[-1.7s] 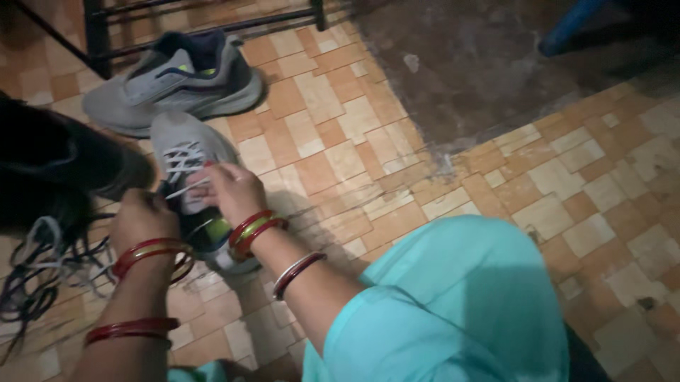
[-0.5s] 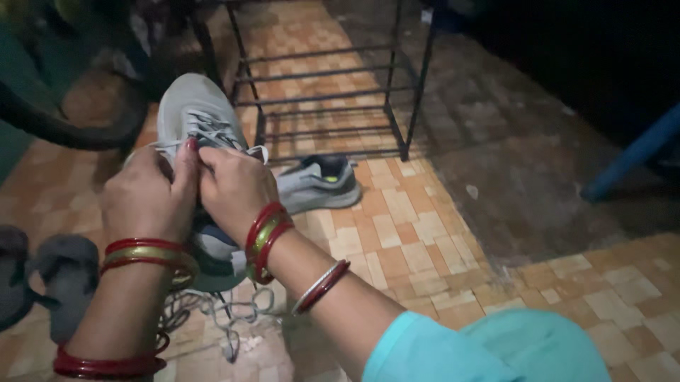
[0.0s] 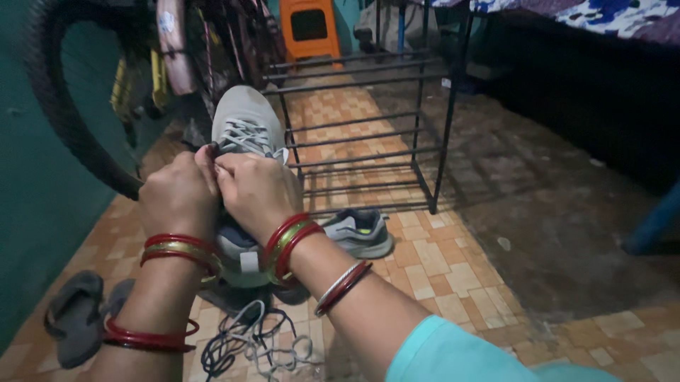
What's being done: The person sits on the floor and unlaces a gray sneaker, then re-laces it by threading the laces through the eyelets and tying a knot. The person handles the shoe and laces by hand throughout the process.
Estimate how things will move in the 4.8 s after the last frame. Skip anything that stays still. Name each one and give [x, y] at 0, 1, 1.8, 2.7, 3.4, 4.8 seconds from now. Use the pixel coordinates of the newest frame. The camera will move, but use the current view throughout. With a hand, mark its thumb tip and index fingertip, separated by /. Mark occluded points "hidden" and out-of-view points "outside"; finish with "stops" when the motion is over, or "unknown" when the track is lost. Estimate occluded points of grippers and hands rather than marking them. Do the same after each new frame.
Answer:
gray sneaker with green insole: [246, 183] [235, 124] [266, 154] [260, 190] [278, 193] [265, 154]
light gray shoelace: [244, 138] [233, 53] [242, 94] [259, 159] [249, 176] [263, 104]
left hand: [206, 147]/[195, 171] [184, 65]/[172, 93] [231, 146]/[204, 139] [214, 193]/[225, 175] [232, 193]/[239, 174] [236, 116]/[228, 107]
right hand: [218, 167]/[217, 167] [239, 94]/[237, 67] [245, 97]/[253, 97] [265, 130]/[263, 123] [263, 187]/[269, 174] [250, 143]/[265, 132]

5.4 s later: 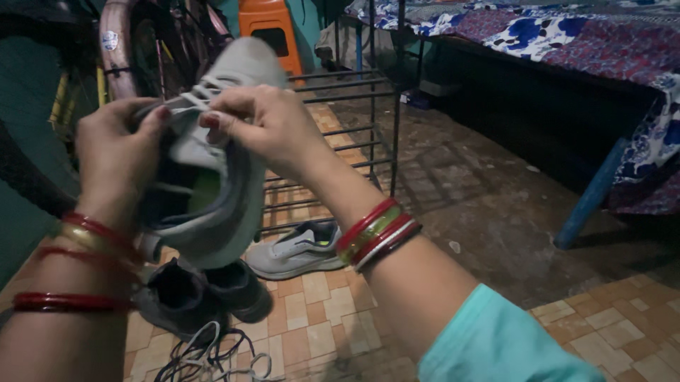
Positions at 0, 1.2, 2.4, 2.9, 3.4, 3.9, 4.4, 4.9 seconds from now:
gray sneaker with green insole: [221, 157] [246, 175] [236, 178] [224, 178] [207, 178] [222, 180] [254, 213] [250, 207]
light gray shoelace: [204, 100] [224, 136] [226, 109] [213, 130] [208, 142] [215, 137] [245, 169] [257, 164]
left hand: [163, 110]/[157, 102] [206, 126]/[198, 122] [207, 122]/[191, 125] [191, 128]/[175, 133] [157, 141]/[145, 149] [170, 148]/[165, 157] [233, 185]/[244, 168] [250, 177]/[248, 161]
right hand: [213, 121]/[210, 122] [219, 134]/[227, 132] [212, 142]/[221, 129] [211, 158]/[219, 147] [217, 165]/[246, 177] [248, 166]/[262, 164] [274, 176]/[276, 182] [269, 168]/[267, 164]

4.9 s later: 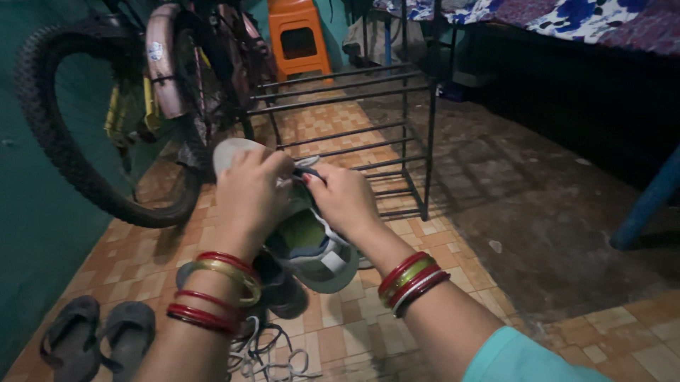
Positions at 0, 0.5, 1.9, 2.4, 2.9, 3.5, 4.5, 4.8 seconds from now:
gray sneaker with green insole: [289, 212] [277, 207] [272, 209] [267, 229] [268, 243] [295, 230] [305, 230] [290, 228]
light gray shoelace: [295, 170] [276, 177] [270, 145] [225, 226] [241, 227] [286, 190] [287, 203] [279, 191]
left hand: [289, 182]/[287, 167] [257, 171]/[259, 164] [263, 155]/[251, 165] [263, 193]/[274, 170] [264, 177]/[263, 170] [272, 218]/[274, 207] [295, 232]/[284, 237] [288, 205]/[269, 206]
right hand: [307, 174]/[305, 170] [298, 164]/[301, 165] [284, 166]/[282, 155] [284, 193]/[278, 182] [288, 201]/[280, 189] [310, 188]/[311, 183] [328, 190]/[329, 185] [304, 188]/[306, 182]

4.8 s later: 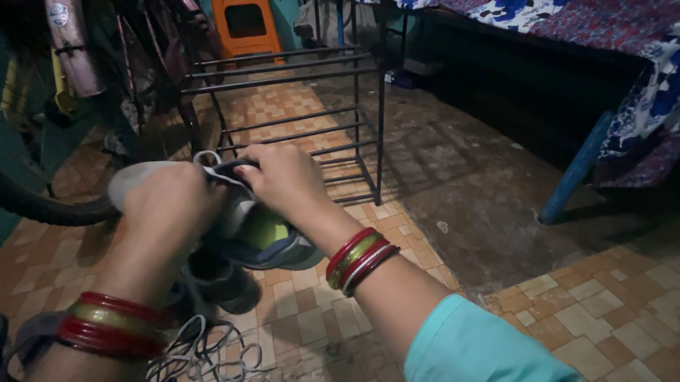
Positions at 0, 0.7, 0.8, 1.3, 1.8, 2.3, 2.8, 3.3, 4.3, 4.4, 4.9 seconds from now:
gray sneaker with green insole: [225, 212] [222, 216] [209, 211] [227, 229] [249, 235] [253, 222] [250, 236] [273, 211] [271, 247] [271, 240] [230, 233]
light gray shoelace: [212, 172] [194, 189] [192, 171] [223, 173] [238, 203] [239, 203] [239, 182] [248, 182] [260, 214] [260, 210] [237, 212]
left hand: [223, 187]/[202, 189] [210, 195]/[183, 198] [215, 202]/[189, 202] [227, 190]/[226, 181] [240, 209]/[246, 216] [244, 226]/[240, 236] [242, 190]/[240, 188] [261, 231]/[269, 222] [262, 219]/[256, 214] [258, 212]/[253, 207] [301, 226]/[298, 220]
right hand: [238, 167]/[241, 161] [233, 169]/[236, 161] [223, 163]/[225, 156] [236, 184]/[237, 178] [252, 197]/[253, 185] [261, 178]/[268, 172] [241, 177]/[250, 173] [277, 163]/[288, 163] [293, 221]/[300, 219] [289, 217]/[295, 215] [252, 207]/[260, 204]

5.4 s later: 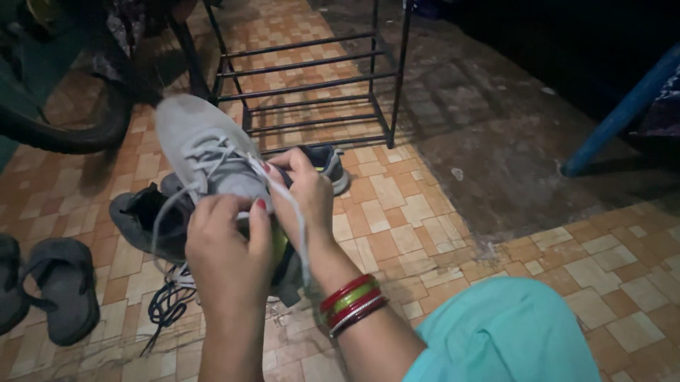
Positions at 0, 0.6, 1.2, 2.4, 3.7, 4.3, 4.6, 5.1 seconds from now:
gray sneaker with green insole: [232, 191] [252, 206] [228, 223] [272, 228] [250, 257] [266, 245] [252, 241] [268, 233]
light gray shoelace: [218, 164] [243, 180] [220, 199] [264, 199] [251, 229] [245, 212] [249, 204] [257, 204]
left hand: [257, 206]/[249, 205] [249, 219]/[227, 194] [218, 216]/[204, 214] [254, 240]/[241, 224] [212, 238]/[206, 234] [234, 217]/[224, 216] [215, 215]/[205, 215] [240, 212]/[230, 210]
right hand: [267, 165]/[273, 164] [279, 199]/[286, 195] [252, 204]/[264, 204] [299, 215]/[306, 215] [268, 252]/[282, 246] [241, 212]/[248, 212] [240, 248]/[244, 247] [263, 222]/[270, 218]

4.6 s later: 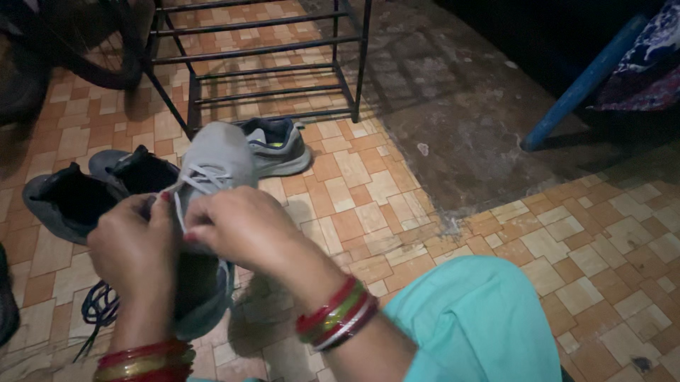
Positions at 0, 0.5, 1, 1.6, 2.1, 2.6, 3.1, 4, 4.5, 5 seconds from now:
gray sneaker with green insole: [207, 225] [224, 217] [230, 227] [217, 252] [226, 243] [240, 243] [245, 241] [212, 228] [227, 216] [223, 220]
light gray shoelace: [198, 186] [208, 186] [210, 193] [211, 222] [224, 205] [227, 210] [237, 203] [201, 188] [211, 186] [231, 179]
left hand: [162, 198]/[151, 198] [189, 195]/[179, 192] [197, 193]/[189, 194] [180, 227]/[168, 229] [194, 220]/[183, 222] [217, 228]/[201, 206] [239, 209]/[234, 209] [200, 188]/[194, 214] [199, 212]/[192, 211] [228, 184]/[222, 188]
right hand: [189, 236]/[194, 233] [216, 206]/[225, 201] [211, 206]/[221, 201] [230, 328]/[232, 316] [239, 232]/[260, 222] [259, 219]/[266, 219] [263, 211]/[268, 208] [218, 200]/[227, 187] [244, 185]/[251, 179] [234, 175]/[246, 180]

